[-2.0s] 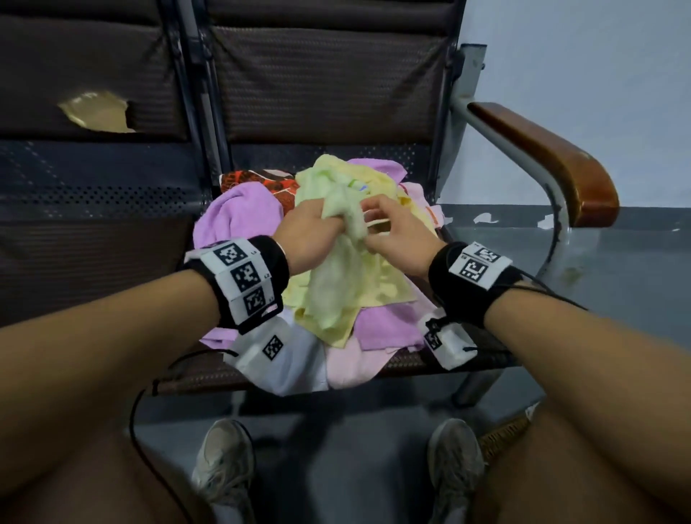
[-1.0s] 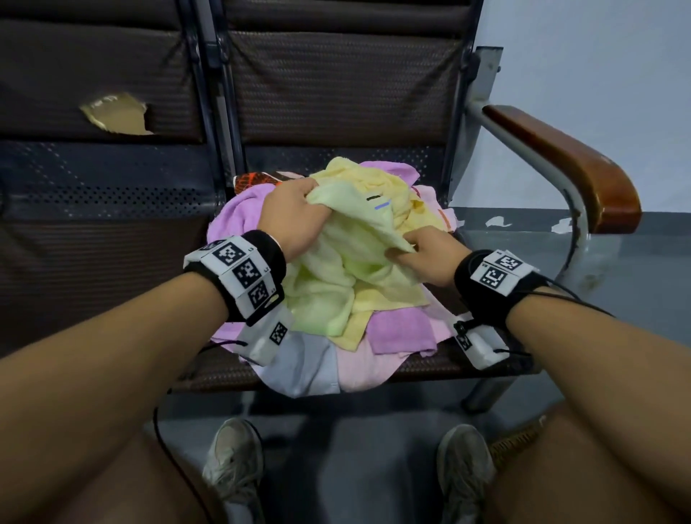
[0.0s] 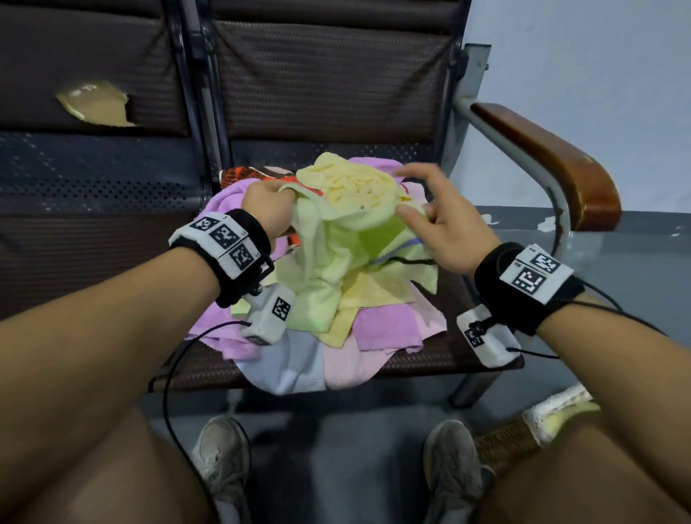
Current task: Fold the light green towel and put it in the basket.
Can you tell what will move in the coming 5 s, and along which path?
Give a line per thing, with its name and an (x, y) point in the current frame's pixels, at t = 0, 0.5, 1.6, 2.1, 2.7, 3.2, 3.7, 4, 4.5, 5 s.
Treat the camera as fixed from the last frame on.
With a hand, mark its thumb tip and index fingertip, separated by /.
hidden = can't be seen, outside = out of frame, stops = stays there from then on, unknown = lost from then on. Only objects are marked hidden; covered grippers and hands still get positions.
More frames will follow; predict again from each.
light green towel: (340, 251) (345, 233) (349, 260) (357, 272) (374, 270) (359, 208) (367, 140) (391, 177) (406, 201) (412, 107)
left hand: (290, 194)/(303, 193) (357, 184)/(344, 181) (268, 181)/(279, 175) (274, 224)/(288, 215) (318, 223)/(305, 226) (270, 86)/(270, 128) outside/(213, 15) outside/(395, 61) (396, 105)/(407, 87) (388, 3)/outside
right hand: (402, 205)/(393, 183) (322, 244)/(339, 268) (390, 253)/(407, 264) (413, 261)/(438, 263) (453, 245)/(451, 253) (451, 175)/(466, 196) (487, 15)/(483, 74) (430, 14)/(419, 42) (438, 96)/(404, 88) outside/(485, 14)

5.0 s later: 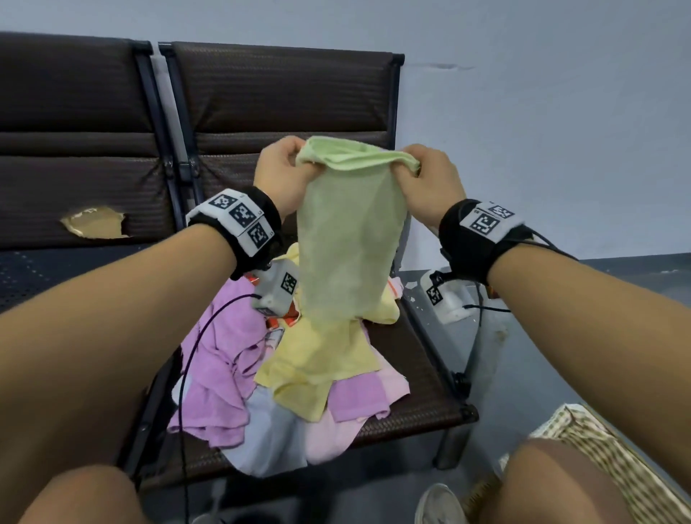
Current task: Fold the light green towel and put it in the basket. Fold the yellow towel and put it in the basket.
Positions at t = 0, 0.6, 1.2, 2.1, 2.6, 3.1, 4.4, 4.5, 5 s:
light green towel: (349, 227) (332, 372) (328, 348) (327, 354) (317, 343) (395, 328) outside outside hidden
left hand: (323, 167)/(318, 164) (306, 389)/(312, 386) (300, 298)/(292, 302) (294, 334)/(287, 326) (306, 348)/(305, 326) (393, 328)/(387, 315) (629, 521)/(603, 510) (622, 497)/(617, 499) (411, 361)/(412, 358)
right hand: (397, 163)/(388, 170) (377, 380)/(369, 384) (354, 308)/(359, 299) (359, 338)/(362, 342) (321, 359)/(325, 329) (400, 302)/(390, 292) (641, 518)/outside (635, 494)/(642, 511) (422, 330)/(424, 334)

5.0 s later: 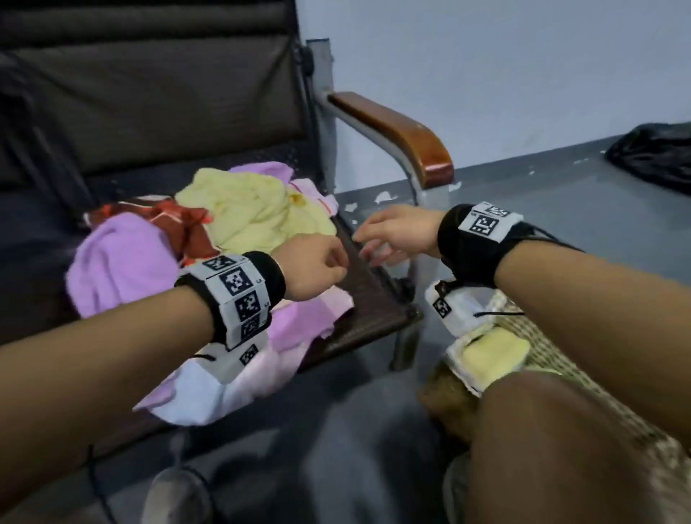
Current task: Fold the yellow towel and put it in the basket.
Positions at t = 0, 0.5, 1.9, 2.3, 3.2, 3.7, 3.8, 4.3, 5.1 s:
yellow towel: (246, 216) (243, 249) (230, 268) (225, 284) (220, 284) (233, 274) (233, 272) (219, 276) (220, 272)
left hand: (347, 270)/(349, 267) (222, 326)/(216, 294) (236, 290)/(221, 252) (217, 283)/(196, 292) (199, 291)/(197, 263) (211, 257)/(208, 263) (205, 253)/(197, 264) (151, 243)/(175, 226) (173, 226)/(185, 222)
right hand: (356, 235)/(360, 241) (253, 307)/(258, 292) (226, 279)/(205, 261) (248, 287)/(258, 288) (245, 259)/(257, 257) (257, 286)/(280, 283) (262, 255)/(285, 257) (250, 288)/(259, 277) (250, 279)/(274, 277)

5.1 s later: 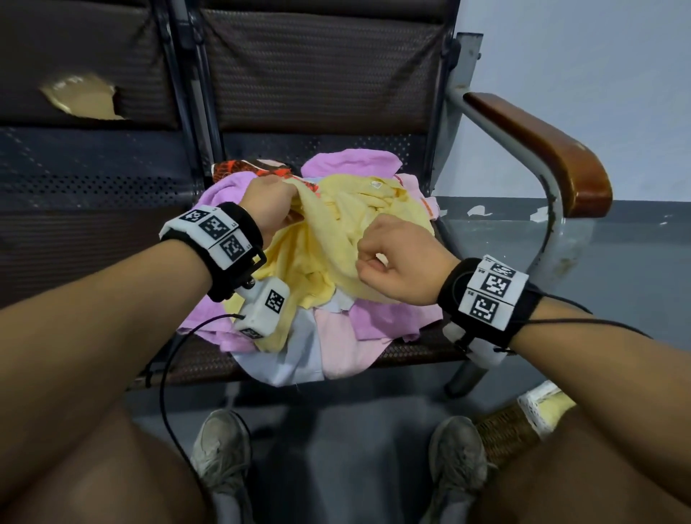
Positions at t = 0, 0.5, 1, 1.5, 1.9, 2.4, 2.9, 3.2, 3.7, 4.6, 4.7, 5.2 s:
yellow towel: (318, 248) (322, 245) (319, 237) (325, 245) (330, 235) (344, 243) (350, 261) (353, 264) (353, 268) (345, 273) (344, 271) (366, 260)
left hand: (296, 196)/(305, 195) (317, 198)/(322, 186) (271, 190)/(278, 193) (327, 185)/(342, 183) (284, 176)/(281, 173) (288, 187)/(297, 171) (276, 183)/(291, 165) (273, 188)/(289, 174) (252, 198)/(275, 182) (258, 206)/(267, 202) (252, 207)/(263, 204) (278, 167)/(273, 180)
right hand: (360, 266)/(385, 271) (344, 280)/(359, 268) (380, 198)/(366, 184) (330, 218)/(338, 235) (378, 195)/(384, 217) (415, 185)/(412, 201) (406, 233)/(425, 251) (422, 265)/(429, 267) (416, 260)/(434, 258) (409, 254)/(400, 253) (420, 249)/(407, 241) (464, 193)/(466, 217)

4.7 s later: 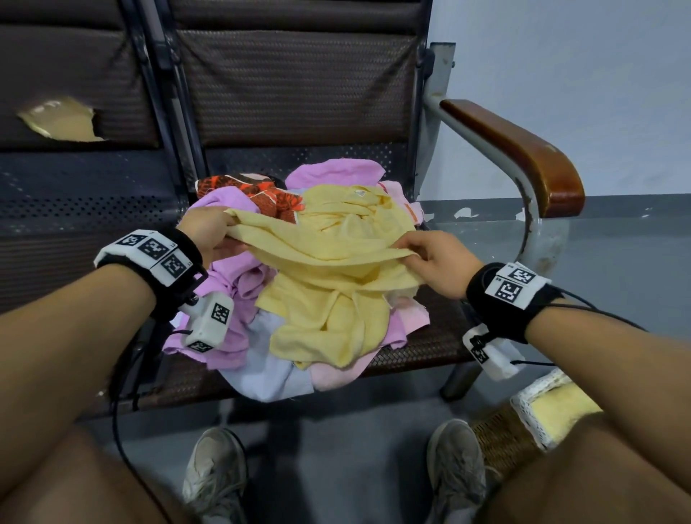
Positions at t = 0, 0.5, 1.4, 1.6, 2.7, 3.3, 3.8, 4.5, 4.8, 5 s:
yellow towel: (329, 281) (350, 271) (396, 177) (390, 186) (360, 206) (350, 279) (353, 277) (348, 276) (347, 276) (355, 275)
left hand: (234, 223)/(245, 219) (257, 182)/(253, 195) (416, 64)/(429, 82) (347, 78)/(363, 67) (318, 198)/(316, 200) (313, 248)/(314, 240) (337, 278)/(333, 254) (312, 251)/(297, 265) (313, 245)/(299, 274) (328, 256)/(314, 264)
right hand: (402, 255)/(390, 248) (441, 199)/(445, 222) (404, 18)/(384, 64) (419, 108)/(405, 105) (408, 199)/(402, 214) (390, 258)/(389, 258) (377, 253)/(376, 251) (391, 266)/(394, 277) (387, 268)/(392, 278) (390, 274)/(396, 281)

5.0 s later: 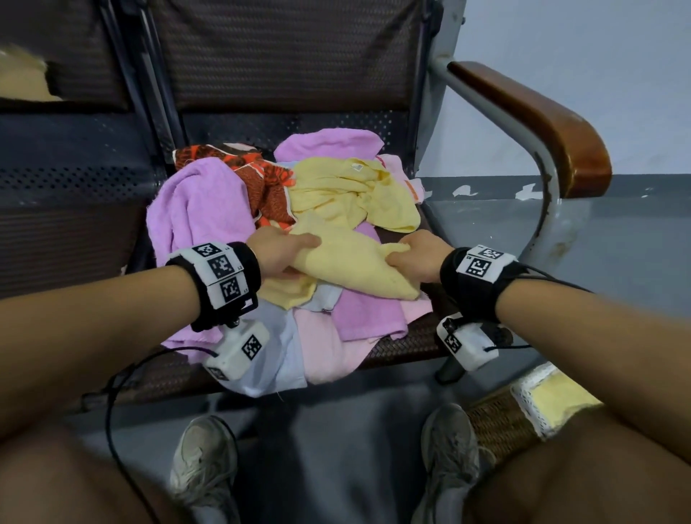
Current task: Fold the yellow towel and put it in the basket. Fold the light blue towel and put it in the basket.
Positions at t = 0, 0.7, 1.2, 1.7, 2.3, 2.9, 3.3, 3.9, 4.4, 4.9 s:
yellow towel: (352, 260) (553, 304) outside outside outside hidden hidden hidden hidden hidden
yellow towel: (348, 194) (348, 194) (348, 194) (348, 194) (348, 194) (348, 194) (336, 208) (331, 216) (323, 240) (333, 256)
left hand: (322, 238)/(306, 247) (523, 322)/(514, 291) outside/(673, 510) (667, 519)/(632, 502) (641, 355)/(628, 354) (313, 296)/(310, 269) (305, 297)/(291, 268) (318, 216)/(321, 226) (300, 269)/(295, 211) (329, 240)/(312, 250)
right hand: (390, 258)/(396, 266) (542, 244)/(526, 239) outside outside (645, 339)/(629, 345) (332, 250)/(338, 254) (329, 261)/(339, 251) (335, 253)/(315, 222) (332, 240)/(342, 221) (371, 253)/(391, 261)

